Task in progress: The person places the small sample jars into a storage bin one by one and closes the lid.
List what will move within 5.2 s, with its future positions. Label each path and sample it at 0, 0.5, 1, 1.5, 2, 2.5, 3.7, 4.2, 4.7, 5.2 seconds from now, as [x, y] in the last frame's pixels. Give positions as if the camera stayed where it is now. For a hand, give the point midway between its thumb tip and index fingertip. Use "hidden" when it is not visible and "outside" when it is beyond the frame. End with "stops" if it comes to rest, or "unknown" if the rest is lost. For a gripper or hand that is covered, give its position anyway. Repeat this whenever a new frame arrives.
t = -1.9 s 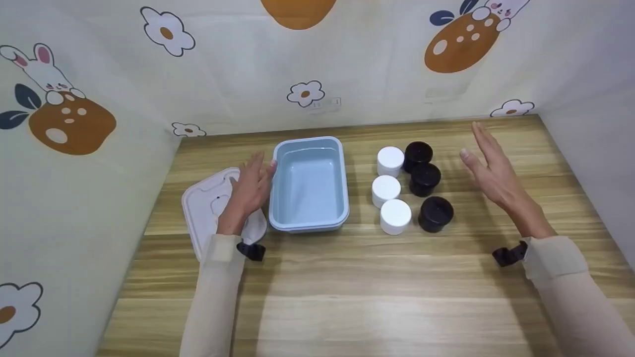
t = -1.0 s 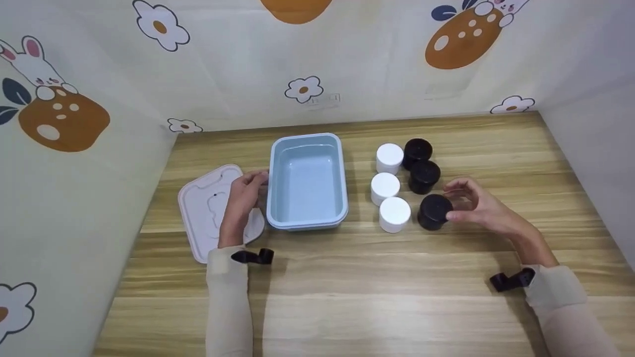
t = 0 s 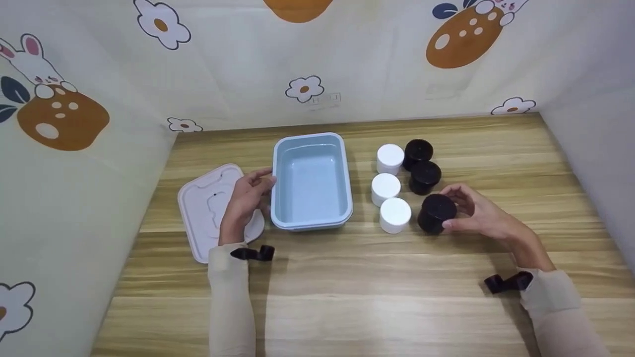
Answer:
small black jar: [437, 213] [431, 203] [421, 180] [403, 168] [379, 154] [351, 144] [304, 145] [299, 153] [299, 161] [300, 163]
right hand: [439, 212] [434, 201] [422, 180] [401, 166] [376, 152] [348, 142] [298, 142] [294, 153] [297, 159] [299, 165]

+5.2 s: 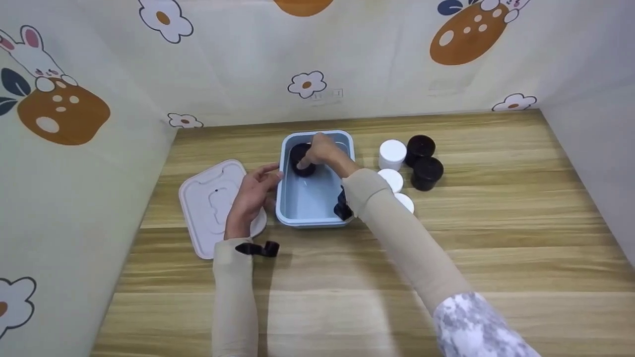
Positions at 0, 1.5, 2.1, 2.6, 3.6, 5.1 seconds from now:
right hand: [302, 161] [302, 149] [317, 143] [340, 153] [398, 163] [425, 168]

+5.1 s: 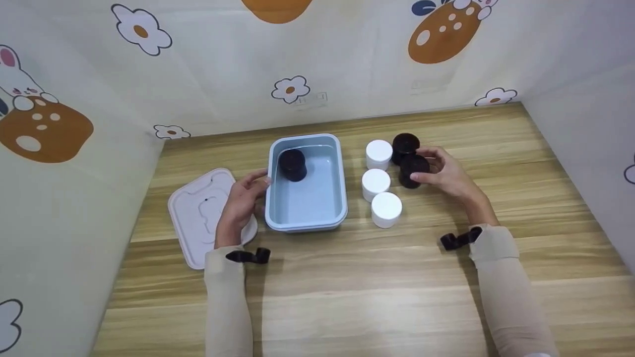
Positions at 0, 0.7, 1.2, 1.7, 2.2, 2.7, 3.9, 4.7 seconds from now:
small black jar: [414, 172] [414, 172] [415, 166] [412, 162] [406, 157] [383, 161] [317, 166] [296, 176]
right hand: [412, 166] [410, 171] [412, 164] [410, 159] [402, 154] [380, 159] [310, 165] [289, 175]

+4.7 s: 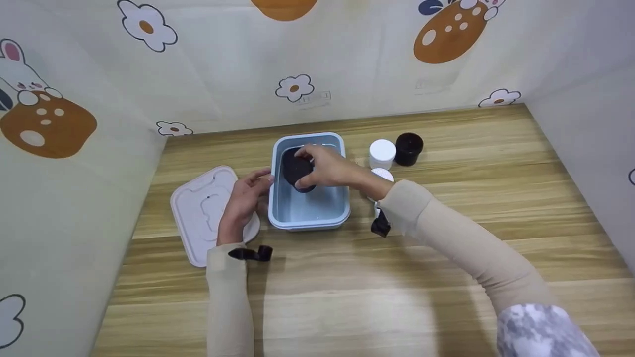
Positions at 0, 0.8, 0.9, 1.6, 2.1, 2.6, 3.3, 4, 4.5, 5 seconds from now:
right hand: [293, 174] [289, 181] [289, 183] [294, 183] [296, 178] [309, 165] [366, 146] [401, 137] [406, 141] [403, 145]

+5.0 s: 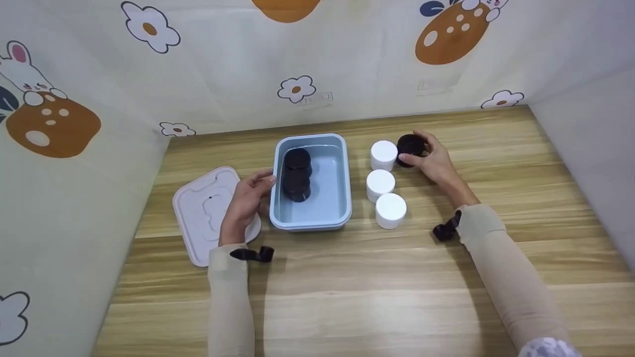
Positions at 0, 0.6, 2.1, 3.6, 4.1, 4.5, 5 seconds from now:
small black jar: [411, 150] [410, 151] [401, 133] [332, 165] [313, 180] [307, 195] [301, 203]
right hand: [404, 146] [404, 148] [396, 129] [325, 164] [306, 179] [300, 196] [296, 206]

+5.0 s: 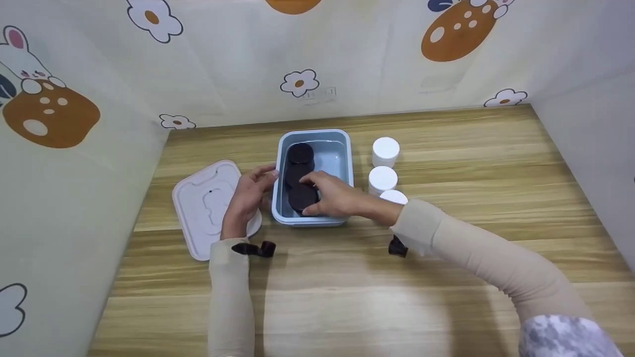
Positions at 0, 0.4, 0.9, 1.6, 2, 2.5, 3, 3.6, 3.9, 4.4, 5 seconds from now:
right hand: [298, 201] [293, 206] [292, 206] [302, 200] [322, 195] [356, 167] [381, 142] [385, 140] [388, 145] [385, 151] [383, 151]

